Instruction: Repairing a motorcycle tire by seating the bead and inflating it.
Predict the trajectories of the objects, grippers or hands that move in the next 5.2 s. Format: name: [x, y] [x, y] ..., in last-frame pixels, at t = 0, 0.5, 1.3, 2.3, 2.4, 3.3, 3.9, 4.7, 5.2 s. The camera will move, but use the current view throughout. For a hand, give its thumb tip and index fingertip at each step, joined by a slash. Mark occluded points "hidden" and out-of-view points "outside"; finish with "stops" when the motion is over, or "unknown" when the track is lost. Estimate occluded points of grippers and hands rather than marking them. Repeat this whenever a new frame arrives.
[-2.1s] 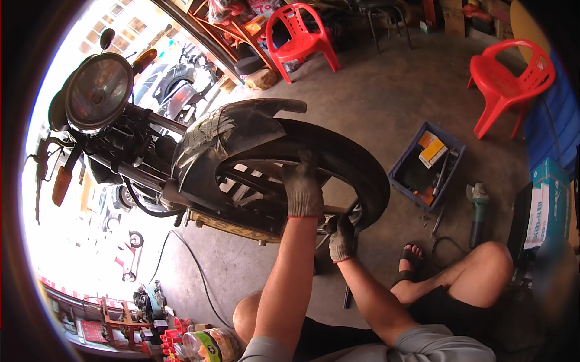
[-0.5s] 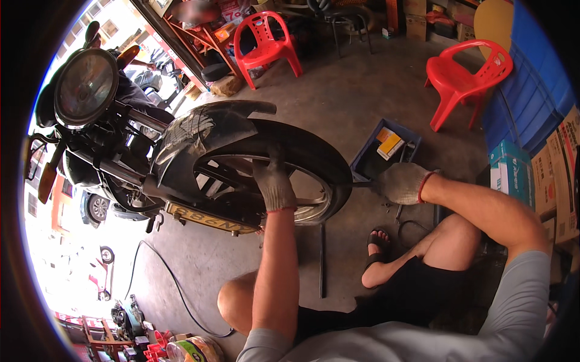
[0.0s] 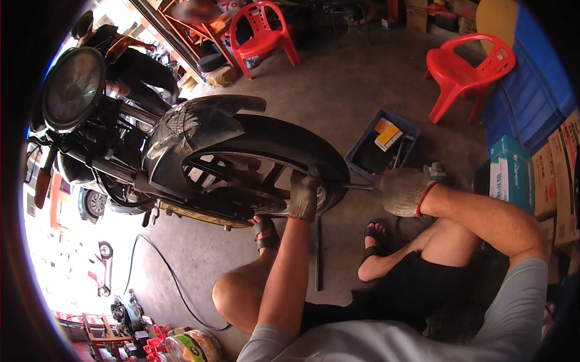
motorcycle front wheel with black tire: [258, 172] [257, 171] [254, 166] [256, 161] [256, 161] [256, 159] [255, 163] [258, 157] [259, 157]
steel tire lever: [372, 187] [339, 208] [305, 215] [295, 204] [296, 205] [295, 202] [295, 210] [299, 200] [301, 211]
left hand: [317, 166]/[318, 164] [261, 137]/[275, 136] [272, 145]/[279, 138] [276, 155]/[268, 145] [277, 155]/[270, 144] [276, 146]/[274, 137] [285, 156]/[282, 143] [291, 146]/[288, 142] [288, 142]/[293, 140]
right hand: [387, 195]/[390, 194] [329, 205]/[335, 209] [310, 201]/[305, 209] [300, 191]/[298, 202] [300, 188]/[298, 201] [296, 188]/[292, 190] [303, 195]/[296, 201] [307, 185]/[303, 186] [310, 188]/[307, 188]

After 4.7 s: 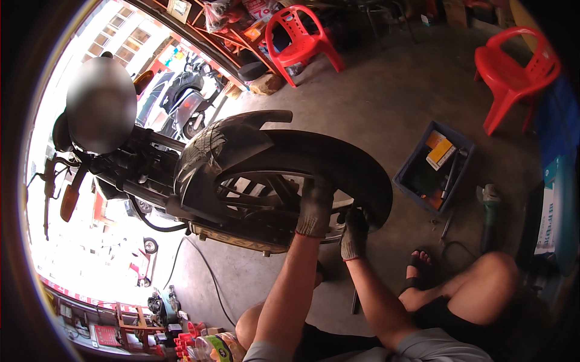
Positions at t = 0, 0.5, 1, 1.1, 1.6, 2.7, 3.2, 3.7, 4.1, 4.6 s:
steel tire lever: [342, 226] [344, 237] [333, 238] [331, 239] [321, 240] [318, 240] [315, 238] [305, 237] [307, 236] [313, 240]
left hand: [331, 175]/[329, 167] [327, 171]/[334, 166] [352, 199]/[346, 195] [357, 203]/[352, 200] [361, 202]/[355, 198] [361, 215]/[359, 209] [359, 213]/[356, 204] [353, 202]/[349, 197] [345, 197]/[350, 199] [349, 194]/[349, 196]
right hand: [351, 210]/[347, 211] [355, 213]/[351, 212] [346, 214]/[354, 208] [343, 220]/[349, 211] [345, 217]/[350, 210] [346, 227]/[347, 219] [346, 241]/[348, 227] [339, 223]/[342, 213] [329, 208]/[334, 198] [330, 214]/[335, 204]

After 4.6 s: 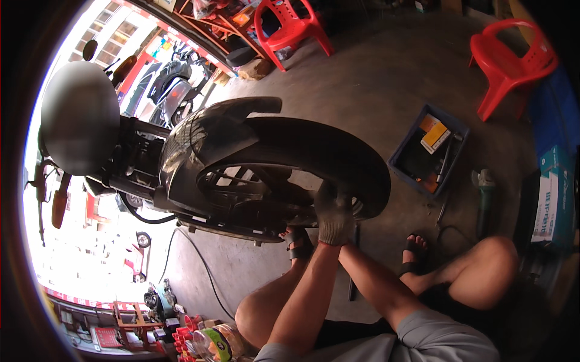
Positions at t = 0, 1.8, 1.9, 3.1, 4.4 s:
steel tire lever: [306, 226] [341, 246] [341, 247] [441, 247] [415, 225]
left hand: [345, 178]/[344, 180] [351, 176]/[344, 165] [351, 176]/[344, 166] [346, 175]/[337, 165] [332, 170]/[329, 163]
right hand: [323, 199]/[329, 189] [336, 256]/[326, 255] [338, 259]/[327, 260] [441, 257]/[444, 271] [417, 243]/[418, 241]

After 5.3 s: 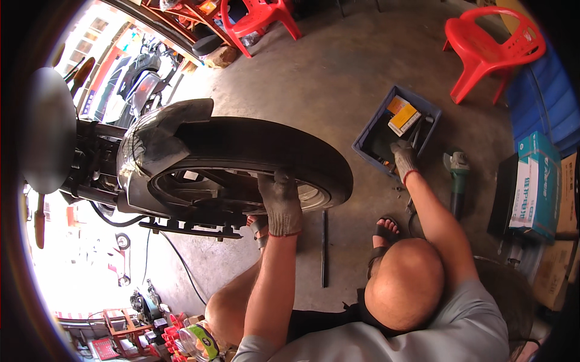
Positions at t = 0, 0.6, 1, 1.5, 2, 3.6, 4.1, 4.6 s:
motorcycle front wheel with black tire: [249, 169] [252, 178] [247, 186] [238, 185] [235, 182] [228, 182] [234, 177] [229, 175]
left hand: [282, 165]/[279, 154] [276, 179]/[277, 163] [234, 180]/[242, 156] [252, 167]/[256, 154] [325, 181]/[306, 160] [313, 177]/[311, 164] [263, 154]/[262, 147] [331, 175]/[322, 161]
right hand: [391, 144]/[395, 143] [327, 207]/[335, 148] [305, 191]/[306, 153] [309, 188]/[306, 146] [287, 182]/[275, 132] [276, 178]/[274, 127] [333, 178]/[329, 146] [271, 166]/[271, 122]

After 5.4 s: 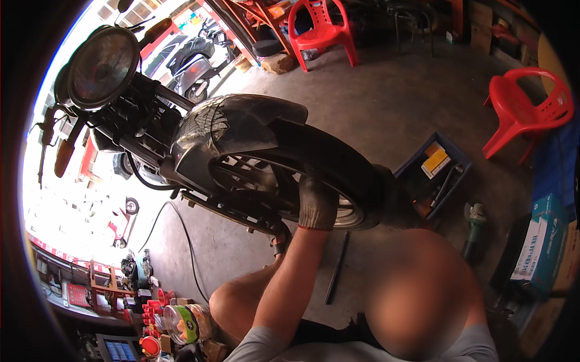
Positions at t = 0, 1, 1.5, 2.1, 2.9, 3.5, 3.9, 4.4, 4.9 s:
motorcycle front wheel with black tire: [295, 176] [285, 178] [284, 175] [288, 177] [283, 177] [283, 172] [285, 171] [282, 174] [288, 171]
left hand: [306, 163]/[324, 153] [309, 158]/[314, 150] [364, 192]/[358, 181] [340, 169]/[339, 161] [306, 169]/[305, 159] [334, 162]/[337, 155] [342, 159]/[343, 155] stops
right hand: [363, 198]/[369, 167] [368, 200]/[372, 171] [340, 171]/[348, 137] [373, 194]/[380, 163] [363, 190]/[371, 154] [369, 170]/[374, 141] [367, 173]/[375, 141] [333, 143]/[338, 115] [368, 176]/[378, 141]

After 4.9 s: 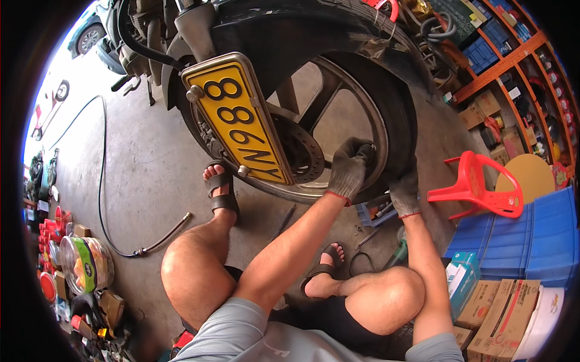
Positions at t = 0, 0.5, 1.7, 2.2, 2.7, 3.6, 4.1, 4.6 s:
motorcycle front wheel with black tire: [297, 122] [297, 123] [280, 119] [276, 111] stops
dark metal pry bar: [285, 223] [285, 223] [285, 223] [285, 223] [285, 223] [285, 223] [285, 223] [250, 229]
left hand: [370, 148]/[372, 147] [369, 151]/[372, 147] [287, 219]/[286, 212] [158, 187]/[160, 180] [197, 170]/[209, 165] [195, 156]/[196, 154] [195, 158]/[196, 155] [197, 165]/[199, 161]
right hand: [380, 172]/[400, 149] [400, 140]/[413, 116] [387, 108]/[390, 99] [370, 140]/[370, 133] [399, 129]/[398, 121] [365, 162]/[363, 158] [366, 161]/[362, 158] [295, 229]/[289, 223]

